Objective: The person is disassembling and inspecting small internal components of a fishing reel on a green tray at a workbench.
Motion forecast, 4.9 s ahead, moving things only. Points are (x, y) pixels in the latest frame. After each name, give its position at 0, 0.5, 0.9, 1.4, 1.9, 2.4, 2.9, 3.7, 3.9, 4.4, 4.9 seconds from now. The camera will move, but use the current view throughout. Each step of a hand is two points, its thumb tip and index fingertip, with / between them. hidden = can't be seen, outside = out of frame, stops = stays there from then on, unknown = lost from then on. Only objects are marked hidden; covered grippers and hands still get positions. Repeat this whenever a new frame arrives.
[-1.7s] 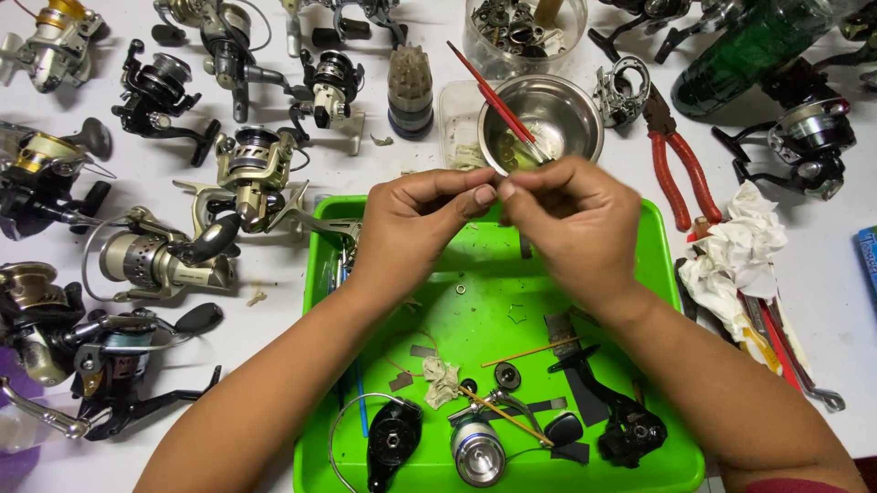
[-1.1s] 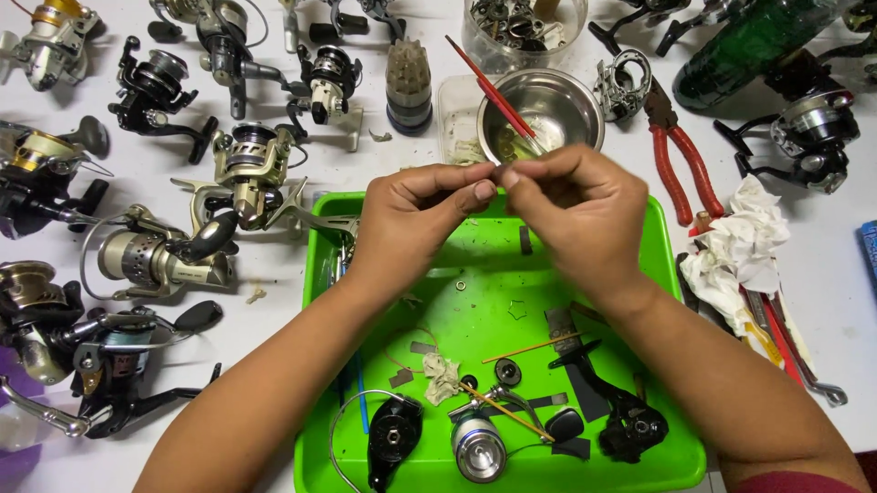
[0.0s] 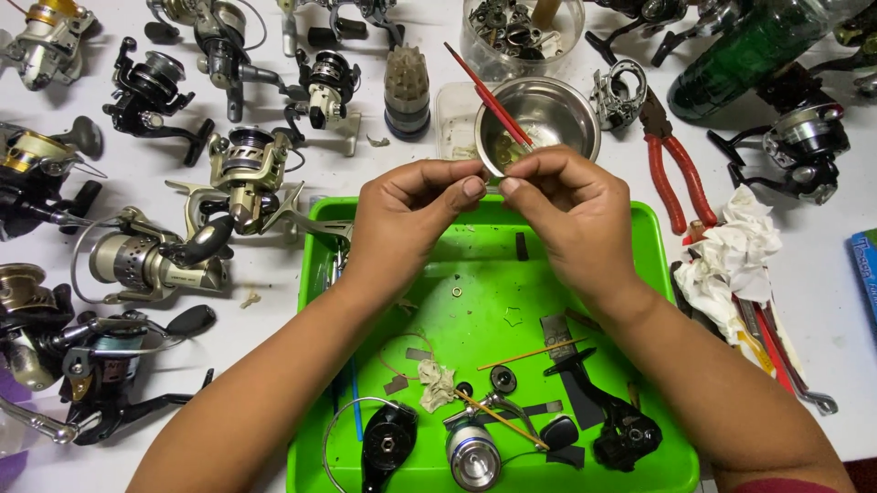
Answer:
small round metal washer: (499, 182) (493, 181) (495, 182) (497, 182) (495, 188) (498, 183) (501, 182) (495, 190) (526, 163) (608, 183) (589, 246)
small dark sandpaper piece: (488, 179) hidden hidden hidden hidden hidden hidden hidden (494, 188) (499, 267) (503, 327)
left hand: (477, 182)/(475, 164) (484, 189)/(481, 170) (485, 191)/(483, 170) (487, 194)/(485, 172) (486, 193)/(484, 172) (490, 194)/(488, 173) (492, 197)/(487, 174) (489, 197)/(487, 174) (490, 198)/(488, 177) (503, 319)/(508, 322) (529, 308)/(527, 293)
right hand: (507, 182)/(513, 175) (493, 196)/(503, 183) (499, 192)/(508, 180) (500, 193)/(506, 179) (494, 204)/(504, 193) (505, 190)/(510, 178) (505, 186)/(515, 174) (498, 206)/(504, 193) (531, 165)/(538, 149) (609, 182)/(627, 182) (593, 253)/(593, 242)

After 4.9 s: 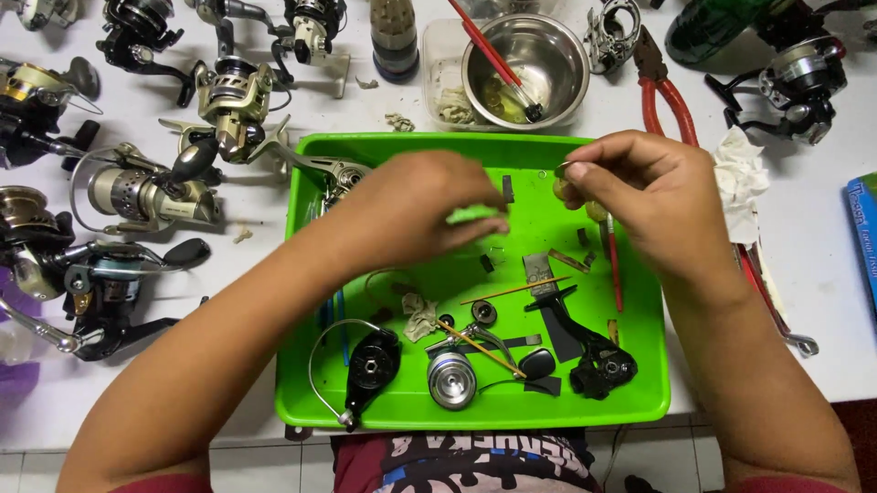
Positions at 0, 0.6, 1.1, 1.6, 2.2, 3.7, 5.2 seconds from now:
small round metal washer: (563, 168) (496, 166) (385, 120) (412, 108) (451, 122) (459, 115) (461, 134)
small crumpled tissue scrap: hidden hidden (375, 234) (440, 108) (441, 109) (469, 90) (452, 118)
left hand: (502, 228)/(502, 216) (492, 179)/(501, 152) (386, 132)/(387, 87) (405, 114)/(405, 71) (451, 119)/(437, 83) (451, 113)/(451, 112) (456, 131)/(462, 135)
right hand: (567, 174)/(567, 164) (499, 170)/(518, 127) (388, 252)/(411, 235) (461, 122)/(455, 104) (459, 125)/(465, 113) (489, 105)/(482, 83) (466, 135)/(466, 119)

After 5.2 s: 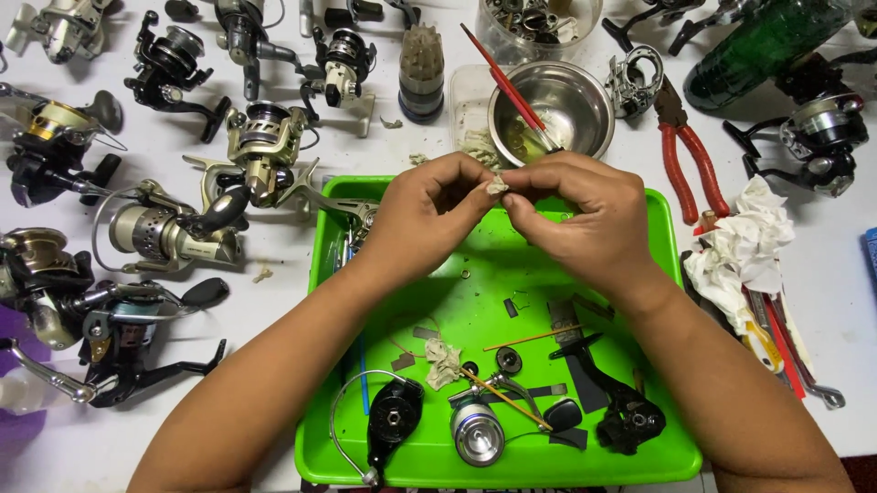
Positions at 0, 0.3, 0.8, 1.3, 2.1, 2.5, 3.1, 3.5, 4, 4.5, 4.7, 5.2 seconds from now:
small round metal washer: (496, 190) (498, 186) (501, 186) (495, 186) (498, 183) (504, 172) (500, 176) (497, 179) hidden hidden hidden hidden
small crumpled tissue scrap: (497, 185) (504, 182) (501, 175) (493, 179) (490, 186) (488, 181) (489, 180) (489, 179) (470, 167) (486, 177) (496, 187) (479, 215)
left hand: (491, 187)/(497, 191) (489, 181)/(498, 188) (490, 190)/(495, 215) (488, 192)/(487, 210) (488, 188)/(503, 163) (481, 182)/(494, 160) (494, 193)/(503, 175) (494, 187)/(493, 160) (472, 173)/(475, 161) (482, 185)/(488, 160) (488, 192)/(499, 175) (490, 203)/(487, 188)
right hand: (503, 194)/(505, 180) (515, 193)/(521, 181) (510, 191)/(507, 173) (505, 191)/(502, 175) (509, 187)/(513, 141) (517, 175)/(512, 163) (507, 177)/(505, 165) (506, 185)/(501, 174) (512, 182)/(502, 190) (505, 192)/(501, 181) (507, 189)/(499, 183) (494, 192)/(488, 184)

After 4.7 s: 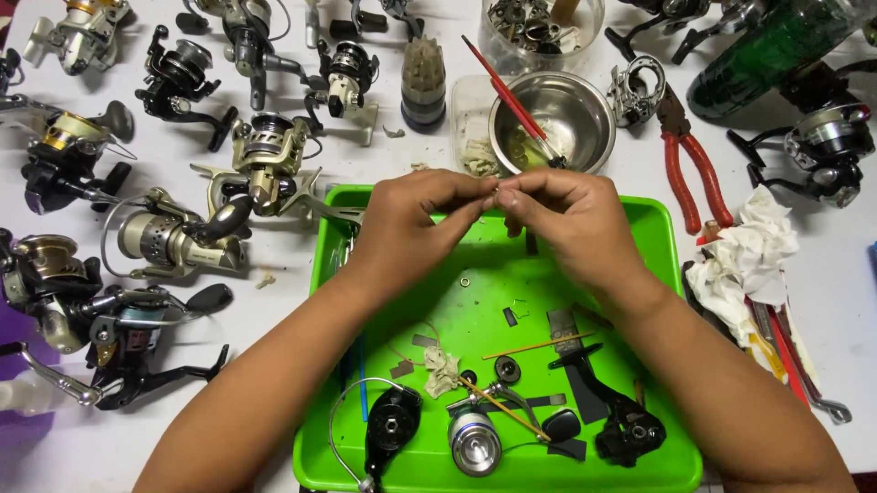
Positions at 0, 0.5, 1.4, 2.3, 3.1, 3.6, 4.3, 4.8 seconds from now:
small crumpled tissue scrap: (493, 196) (477, 223) (450, 266) (455, 301) stops
left hand: (485, 200)/(495, 184) (487, 211)/(484, 197) (437, 264)/(451, 262) (386, 286)/(396, 250) (348, 302)/(385, 222) (503, 370)/(532, 303) (794, 373)/(875, 372) (243, 279)/(299, 178)
right hand: (505, 198)/(497, 192) (492, 201)/(486, 192) (508, 253)/(493, 237) (521, 332)/(489, 302) (592, 318)/(535, 259) (450, 425)/(417, 341) (354, 214)/(290, 233) (658, 240)/(745, 120)

